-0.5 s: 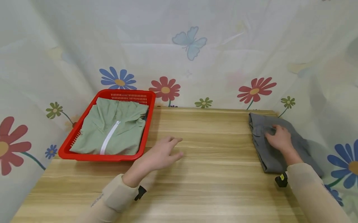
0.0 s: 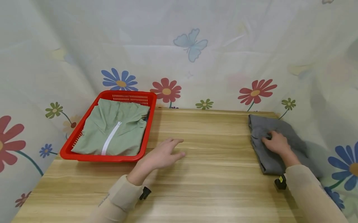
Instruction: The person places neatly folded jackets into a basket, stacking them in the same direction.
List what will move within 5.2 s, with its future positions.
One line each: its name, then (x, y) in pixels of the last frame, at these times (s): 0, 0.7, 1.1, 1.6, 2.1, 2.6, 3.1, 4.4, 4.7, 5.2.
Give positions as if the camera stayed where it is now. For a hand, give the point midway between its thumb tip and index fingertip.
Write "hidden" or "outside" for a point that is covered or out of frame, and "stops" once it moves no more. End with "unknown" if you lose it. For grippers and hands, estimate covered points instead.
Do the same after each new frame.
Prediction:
folded gray jacket: (279, 145) (258, 144) (246, 142) (230, 142) (218, 142) (210, 143) (204, 143) stops
left hand: (181, 146) (185, 145) (185, 143) (185, 139) (180, 134) (177, 133) (175, 132) (180, 133) stops
right hand: (260, 134) (243, 134) (234, 133) (220, 133) (210, 135) (203, 136) (197, 136) (220, 135) stops

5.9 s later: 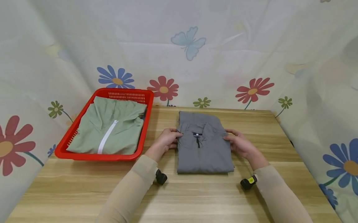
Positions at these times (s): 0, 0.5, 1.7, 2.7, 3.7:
folded gray jacket: (204, 142) (204, 142) (192, 140) (170, 131) hidden
left hand: (177, 131) (177, 130) (164, 125) (142, 114) unknown
right hand: (219, 133) (219, 132) (210, 125) (190, 116) unknown

